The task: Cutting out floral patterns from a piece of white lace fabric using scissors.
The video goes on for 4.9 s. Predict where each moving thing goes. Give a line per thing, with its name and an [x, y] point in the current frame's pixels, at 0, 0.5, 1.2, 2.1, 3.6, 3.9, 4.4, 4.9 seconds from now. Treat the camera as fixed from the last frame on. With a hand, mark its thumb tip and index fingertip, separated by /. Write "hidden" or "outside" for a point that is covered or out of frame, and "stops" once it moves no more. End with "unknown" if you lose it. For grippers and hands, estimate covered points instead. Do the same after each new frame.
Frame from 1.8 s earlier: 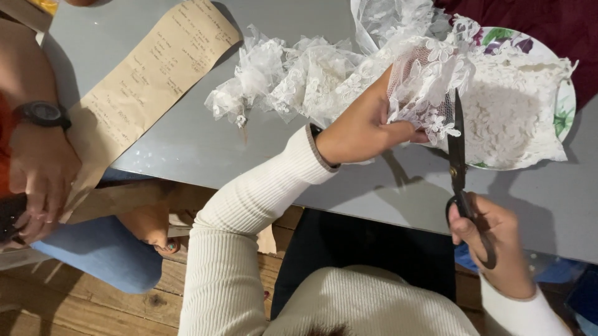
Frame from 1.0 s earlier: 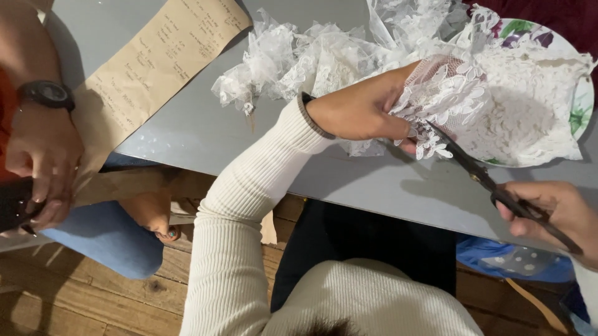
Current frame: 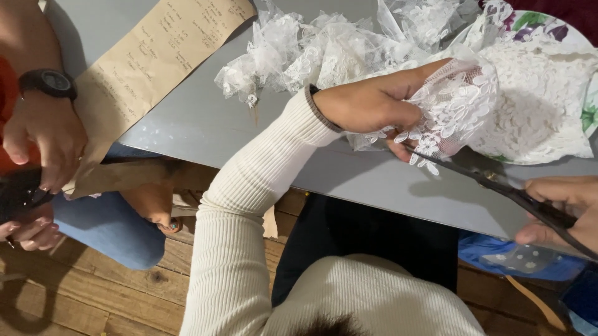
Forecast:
large black scissors: [492, 183] [489, 188] [479, 184] [472, 180] [472, 176] [478, 184] stops
white floral lace fabric: [425, 86] [433, 76] [437, 69] [435, 71] [439, 68] [438, 71] stops
left hand: [422, 124]/[471, 62] [426, 124]/[479, 44] [447, 134]/[468, 32] [456, 141]/[446, 41] [461, 141]/[445, 40] [452, 149]/[456, 40] [448, 152]/[460, 45] [444, 157]/[465, 47]
right hand: [511, 240]/[539, 225] [497, 243]/[509, 244] [481, 234]/[493, 242] [526, 227]/[458, 233] [474, 226]/[462, 230] [484, 234]/[483, 240] [483, 226]/[484, 233] [489, 241]/[490, 242]

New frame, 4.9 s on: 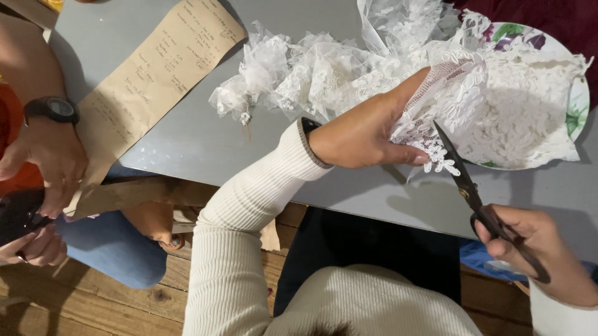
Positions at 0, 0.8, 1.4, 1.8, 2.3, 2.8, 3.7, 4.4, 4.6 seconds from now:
large black scissors: [470, 193] [448, 180] [445, 178] [457, 184] [469, 183] [476, 186] [480, 189] [500, 177] [480, 171]
white floral lace fabric: [416, 90] [410, 78] [408, 78] [413, 81] [419, 86] [419, 90] [387, 127] [387, 93] [377, 85]
left hand: [429, 167]/[440, 62] [446, 124]/[428, 46] [446, 126]/[423, 52] [445, 131]/[430, 51] [448, 145]/[445, 68] [444, 150]/[446, 71] [339, 102]/[398, 104] [409, 124]/[415, 114] [416, 118]/[395, 35]
right hand: [482, 248]/[485, 249] [441, 221]/[439, 234] [436, 221]/[432, 236] [450, 232]/[449, 237] [473, 232]/[464, 236] [478, 235]/[482, 242] [482, 246]/[522, 230] [494, 226]/[532, 201] [455, 223]/[499, 206]

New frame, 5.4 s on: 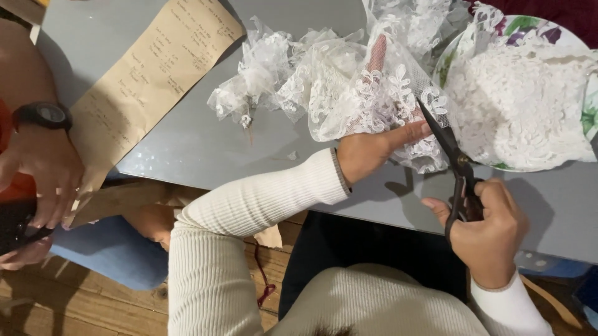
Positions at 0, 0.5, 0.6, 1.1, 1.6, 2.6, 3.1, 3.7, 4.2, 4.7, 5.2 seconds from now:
large black scissors: [461, 163] [447, 165] [444, 166] [439, 167] [442, 169] [466, 173] [457, 176] [447, 177] [458, 180] [511, 160] [493, 173]
white floral lace fabric: [378, 96] [377, 97] [376, 98] [377, 97] [378, 97] [382, 92] [382, 89] [380, 92] [380, 94] [401, 95] [382, 125]
left hand: [383, 142]/[424, 124] [390, 149]/[425, 121] [397, 153]/[426, 120] [395, 155]/[428, 123] [399, 156]/[428, 124] [419, 153]/[429, 130] [413, 149]/[423, 104] [432, 139]/[410, 52] [438, 139]/[408, 56] [381, 93]/[395, 84] [398, 137]/[429, 140]
right hand: [423, 201]/[470, 212] [420, 204]/[443, 209] [421, 206]/[439, 210] [434, 211]/[429, 218] [436, 213]/[435, 228] [460, 223]/[475, 223] [452, 223]/[460, 230] [442, 220]/[447, 233] [452, 224]/[464, 233] [480, 205]/[521, 215] [490, 222]/[550, 223]

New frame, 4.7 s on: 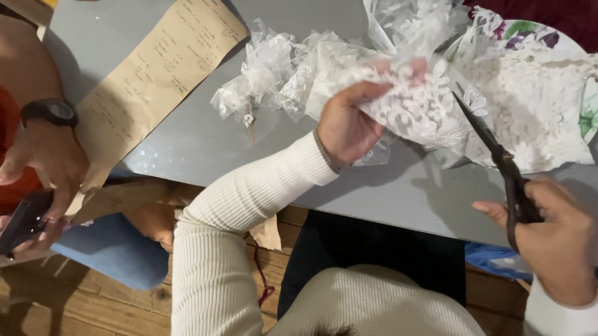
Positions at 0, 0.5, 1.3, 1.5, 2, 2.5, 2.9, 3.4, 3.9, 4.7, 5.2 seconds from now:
large black scissors: [505, 161] [488, 173] [487, 208] [489, 205] [469, 200] [466, 218] [464, 209] [463, 205] [464, 203] [466, 206] [470, 208]
white floral lace fabric: [397, 96] [378, 125] [371, 143] [369, 145] [358, 146] [362, 145] [365, 150] [364, 144] [366, 140] [368, 141] [371, 142]
left hand: [378, 95]/[391, 86] [394, 136]/[424, 140] [421, 162]/[410, 117] [424, 165]/[417, 127] [416, 156]/[379, 102] [431, 161]/[386, 99] [443, 171]/[396, 108] [440, 164]/[401, 109] [434, 161]/[433, 154] [439, 164]/[444, 154] [446, 165]/[455, 158]
right hand: [475, 205]/[514, 214] [485, 222]/[543, 223] [477, 255]/[522, 250] [475, 254]/[516, 263] [449, 248]/[475, 241] [442, 262]/[476, 275] [431, 247]/[484, 272] [430, 239]/[481, 265] [429, 234]/[483, 260] [432, 241]/[484, 265] [434, 244]/[484, 268]

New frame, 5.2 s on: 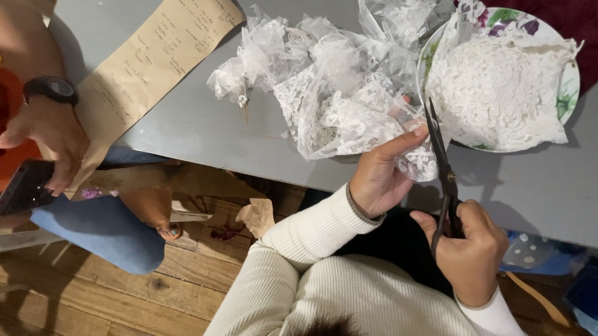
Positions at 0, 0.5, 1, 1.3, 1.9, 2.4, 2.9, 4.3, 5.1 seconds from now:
large black scissors: [448, 177] [448, 179] [449, 182] [448, 184] [452, 182] [459, 187] [477, 184] [473, 180] [463, 175]
white floral lace fabric: [355, 112] [355, 113] [362, 111] [359, 109] [361, 109] [375, 103] [383, 96] [378, 71] [375, 72]
left hand: [424, 132]/[433, 126] [424, 134]/[426, 126] [432, 131]/[413, 81] [425, 121]/[412, 75] [423, 123]/[415, 76] [436, 122]/[437, 75] [443, 129]/[434, 101] [413, 92]/[436, 45] [416, 97]/[412, 68]
right hand: [414, 213]/[460, 234] [419, 211]/[463, 235] [438, 220]/[445, 235] [435, 225]/[448, 236] [452, 221]/[453, 242] [460, 225]/[462, 244] [470, 219]/[483, 241] [472, 227]/[474, 230] [466, 220]/[475, 231]

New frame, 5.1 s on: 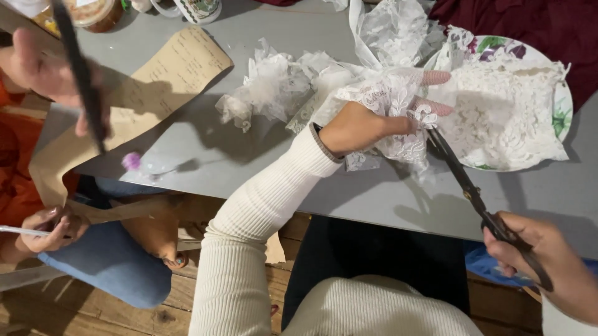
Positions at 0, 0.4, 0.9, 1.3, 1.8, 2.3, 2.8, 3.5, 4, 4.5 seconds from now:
large black scissors: [473, 195] [471, 191] [471, 192] [474, 193] [469, 186] [445, 174] [453, 176] [436, 176] [431, 176] [431, 171]
white floral lace fabric: [381, 105] [386, 111] [384, 112] [382, 113] [386, 105] [371, 102] [360, 107] [361, 107] [360, 107] [366, 108]
left hand: [423, 126]/[417, 100] [421, 147]/[374, 138] [417, 150]/[374, 145] [416, 153]/[372, 142] [437, 130]/[454, 74] [429, 108]/[424, 70] [412, 118]/[432, 102] [413, 113]/[421, 79] [425, 129]/[432, 104] [440, 117]/[417, 82]
right hand: [480, 241]/[491, 251] [480, 237]/[488, 246] [485, 237]/[489, 244] [488, 243]/[500, 251] [469, 239]/[477, 246] [440, 212]/[434, 222] [449, 219]/[434, 224] [426, 214]/[422, 227] [428, 213]/[415, 229] [416, 210]/[417, 226]

